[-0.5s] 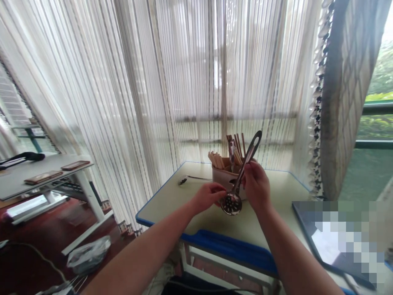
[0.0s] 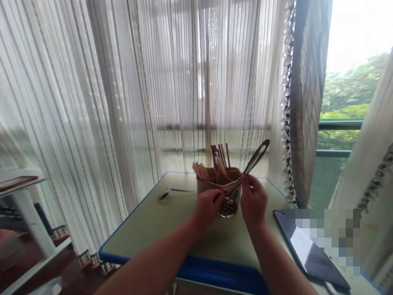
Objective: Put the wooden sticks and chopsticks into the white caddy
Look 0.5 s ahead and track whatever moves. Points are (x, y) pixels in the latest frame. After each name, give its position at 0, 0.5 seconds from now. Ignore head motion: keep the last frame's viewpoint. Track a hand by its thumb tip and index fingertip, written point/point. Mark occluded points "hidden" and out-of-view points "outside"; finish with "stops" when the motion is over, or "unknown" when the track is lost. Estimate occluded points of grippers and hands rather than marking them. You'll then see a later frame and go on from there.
metal slotted ladle: (243, 177) (237, 145)
left hand: (223, 195)/(226, 194) (213, 193)/(211, 178)
right hand: (243, 177)/(241, 177) (234, 149)/(233, 149)

